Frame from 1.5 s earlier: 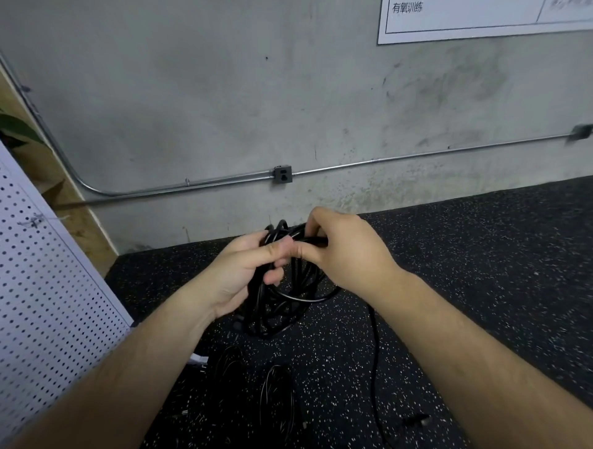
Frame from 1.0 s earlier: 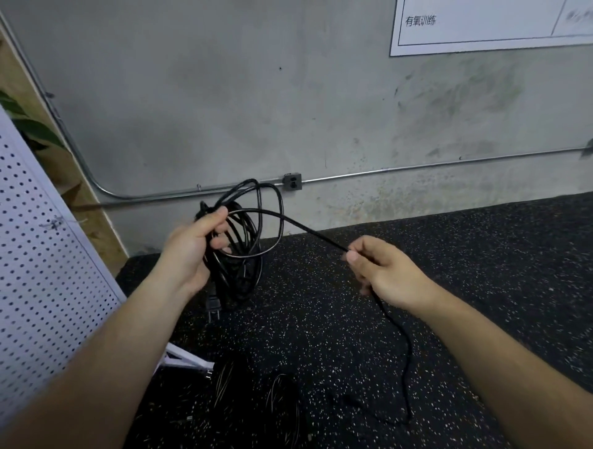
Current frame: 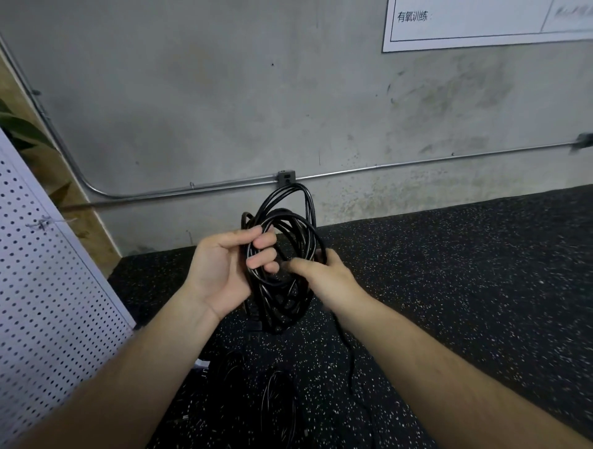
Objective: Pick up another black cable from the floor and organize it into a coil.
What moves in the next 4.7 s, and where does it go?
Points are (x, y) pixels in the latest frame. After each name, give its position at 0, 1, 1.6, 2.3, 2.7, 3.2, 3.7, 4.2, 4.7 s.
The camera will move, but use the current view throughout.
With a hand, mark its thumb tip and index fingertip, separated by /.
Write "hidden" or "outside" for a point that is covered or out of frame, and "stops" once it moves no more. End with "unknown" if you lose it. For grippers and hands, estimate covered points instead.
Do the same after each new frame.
black power cable: (283, 259) (277, 294) (298, 256) (303, 266) (299, 293) (273, 261) (254, 254) (273, 250) (259, 236)
left hand: (264, 234)/(269, 234) (277, 281)/(257, 276) (290, 270)/(281, 253) (283, 284)/(282, 270) (304, 267)/(301, 259) (265, 228)/(261, 244) (244, 221)/(241, 240) (258, 216)/(256, 236) (240, 204)/(241, 216)
right hand: (283, 261)/(303, 253) (284, 286)/(303, 212) (296, 234)/(303, 237) (304, 248)/(311, 233) (300, 277)/(291, 259) (301, 298)/(306, 275) (310, 271)/(312, 267) (305, 266)/(307, 279) (302, 319)/(297, 325)

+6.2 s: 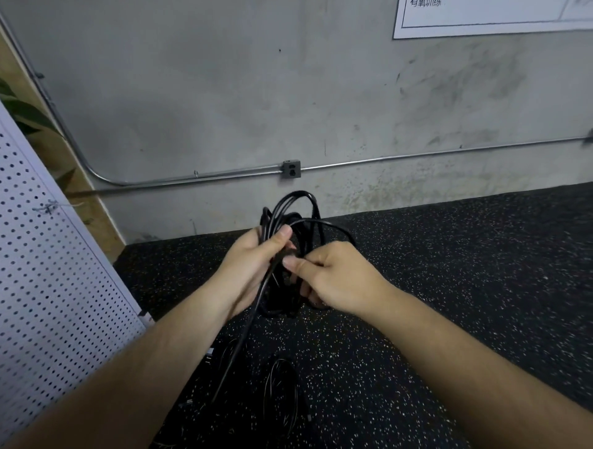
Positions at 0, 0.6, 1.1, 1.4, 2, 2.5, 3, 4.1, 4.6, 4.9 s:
black power cable: (289, 255) (299, 265) (286, 249) (275, 237) (256, 225) (251, 231) (285, 245) (304, 302) (318, 283) (310, 287)
left hand: (290, 229)/(291, 240) (296, 224)/(297, 242) (272, 215)/(273, 227) (251, 197)/(250, 210) (226, 189)/(225, 201) (233, 198)/(234, 207) (280, 215)/(281, 233) (300, 290)/(304, 281) (295, 288)/(301, 270) (304, 274)/(301, 254)
right hand: (286, 256)/(302, 286) (320, 236)/(309, 245) (345, 221)/(330, 235) (341, 237)/(346, 249) (348, 308)/(333, 289) (320, 243)/(333, 288) (278, 274)/(296, 279) (310, 269)/(309, 263) (333, 247)/(333, 235) (338, 252)/(331, 240)

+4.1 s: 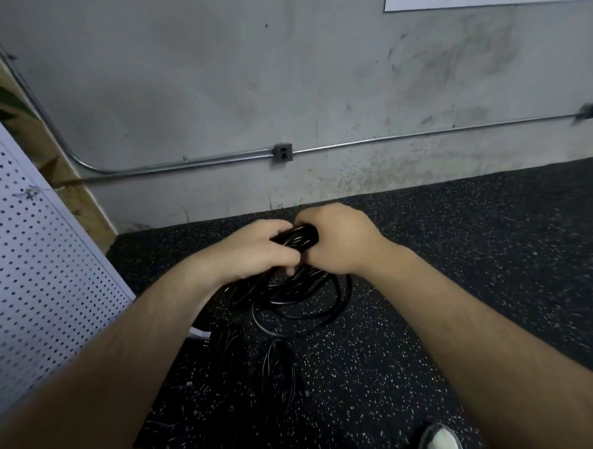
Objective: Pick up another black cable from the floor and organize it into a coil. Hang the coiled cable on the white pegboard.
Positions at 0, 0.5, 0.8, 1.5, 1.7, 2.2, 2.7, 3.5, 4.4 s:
black power cable: (295, 278) (309, 258) (302, 264) (290, 272) (287, 290) (256, 264) (200, 308) (54, 271) outside
left hand: (291, 265)/(294, 257) (285, 264)/(291, 246) (295, 250)/(291, 231) (254, 262)/(266, 256) (261, 264)/(276, 261) (223, 240)/(228, 230) (201, 292)/(204, 245) outside outside
right hand: (300, 245)/(299, 239) (323, 223)/(322, 211) (329, 229)/(321, 216) (318, 261)/(309, 241) (282, 271)/(277, 251) (267, 242)/(271, 236) (217, 269)/(205, 258) (28, 258)/(40, 243) outside

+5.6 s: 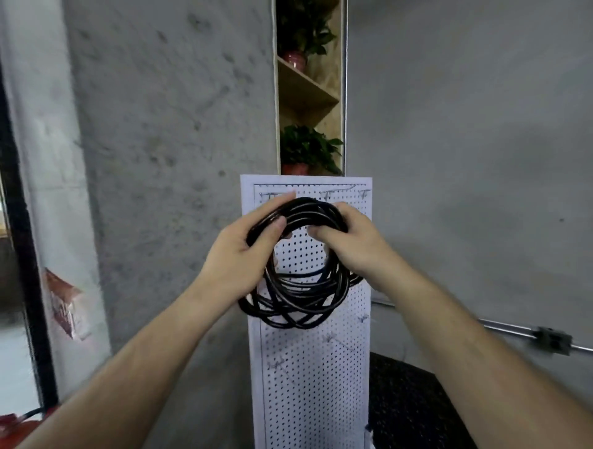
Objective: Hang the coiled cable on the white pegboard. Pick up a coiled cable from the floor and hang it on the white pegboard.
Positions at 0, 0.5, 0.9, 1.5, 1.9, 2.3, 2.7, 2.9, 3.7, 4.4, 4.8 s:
black power cable: (299, 262) (283, 221) (283, 224) (290, 215) (278, 226) stops
coiled black cable: outside outside outside outside outside outside outside outside outside (460, 380) (419, 308)
left hand: (280, 219)/(295, 193) (267, 182)/(277, 167) (265, 195)/(268, 175) (295, 250)/(286, 211) (371, 435)/(364, 395) outside outside outside outside (457, 372)/(434, 347) (382, 282)/(401, 286)
right hand: (305, 226)/(313, 219) (295, 171)/(289, 173) (298, 185)/(287, 179) (311, 238)/(312, 211) (381, 429)/(377, 404) outside outside outside outside (462, 359)/(468, 370) (423, 280)/(422, 287)

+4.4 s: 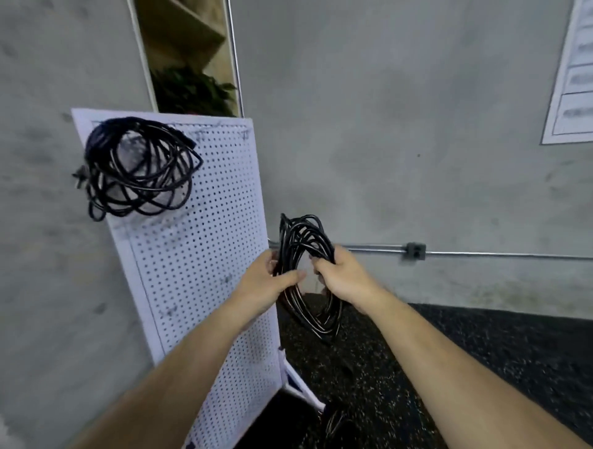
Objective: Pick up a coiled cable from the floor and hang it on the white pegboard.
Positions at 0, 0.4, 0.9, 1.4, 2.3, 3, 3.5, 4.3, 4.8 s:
coiled black cable: (309, 276) (270, 224) (255, 200) (225, 132) (213, 155) stops
coiled black cable: (336, 424) (336, 424) (336, 424) (336, 424) (336, 424) (336, 424) (336, 424) (346, 433) (355, 372)
left hand: (307, 270)/(293, 257) (236, 206)/(257, 208) (246, 169)/(236, 174) (197, 117)/(198, 105) (231, 196)/(208, 170) (311, 416)/(309, 403) outside/(328, 433) (341, 448)/(333, 448) (352, 377)/(352, 375)
right hand: (314, 261)/(314, 267) (274, 200)/(271, 205) (265, 180)/(260, 181) (230, 111)/(232, 108) (240, 191)/(240, 186) (321, 417)/(318, 390) outside outside (361, 378)/(361, 374)

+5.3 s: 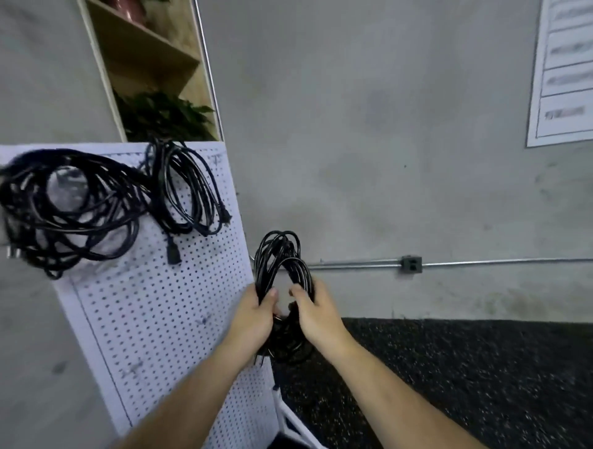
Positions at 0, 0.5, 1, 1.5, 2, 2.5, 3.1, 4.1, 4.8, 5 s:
coiled black cable: (283, 294) (254, 183) (235, 155) (232, 181) stops
coiled black cable: hidden hidden hidden hidden hidden hidden outside (280, 417) (135, 416) (134, 410)
left hand: (272, 289)/(277, 298) (241, 175)/(221, 149) (224, 152)/(208, 131) (232, 201)/(208, 177) (273, 308)/(270, 284) outside outside (267, 401)/(253, 375) (110, 392)/(97, 363) (110, 391)/(96, 366)
right hand: (293, 284)/(293, 280) (271, 172)/(261, 167) (250, 143)/(238, 131) (247, 180)/(242, 164) (281, 304)/(279, 287) outside outside (284, 393)/(292, 383) (147, 361)/(143, 346) (148, 362)/(140, 347)

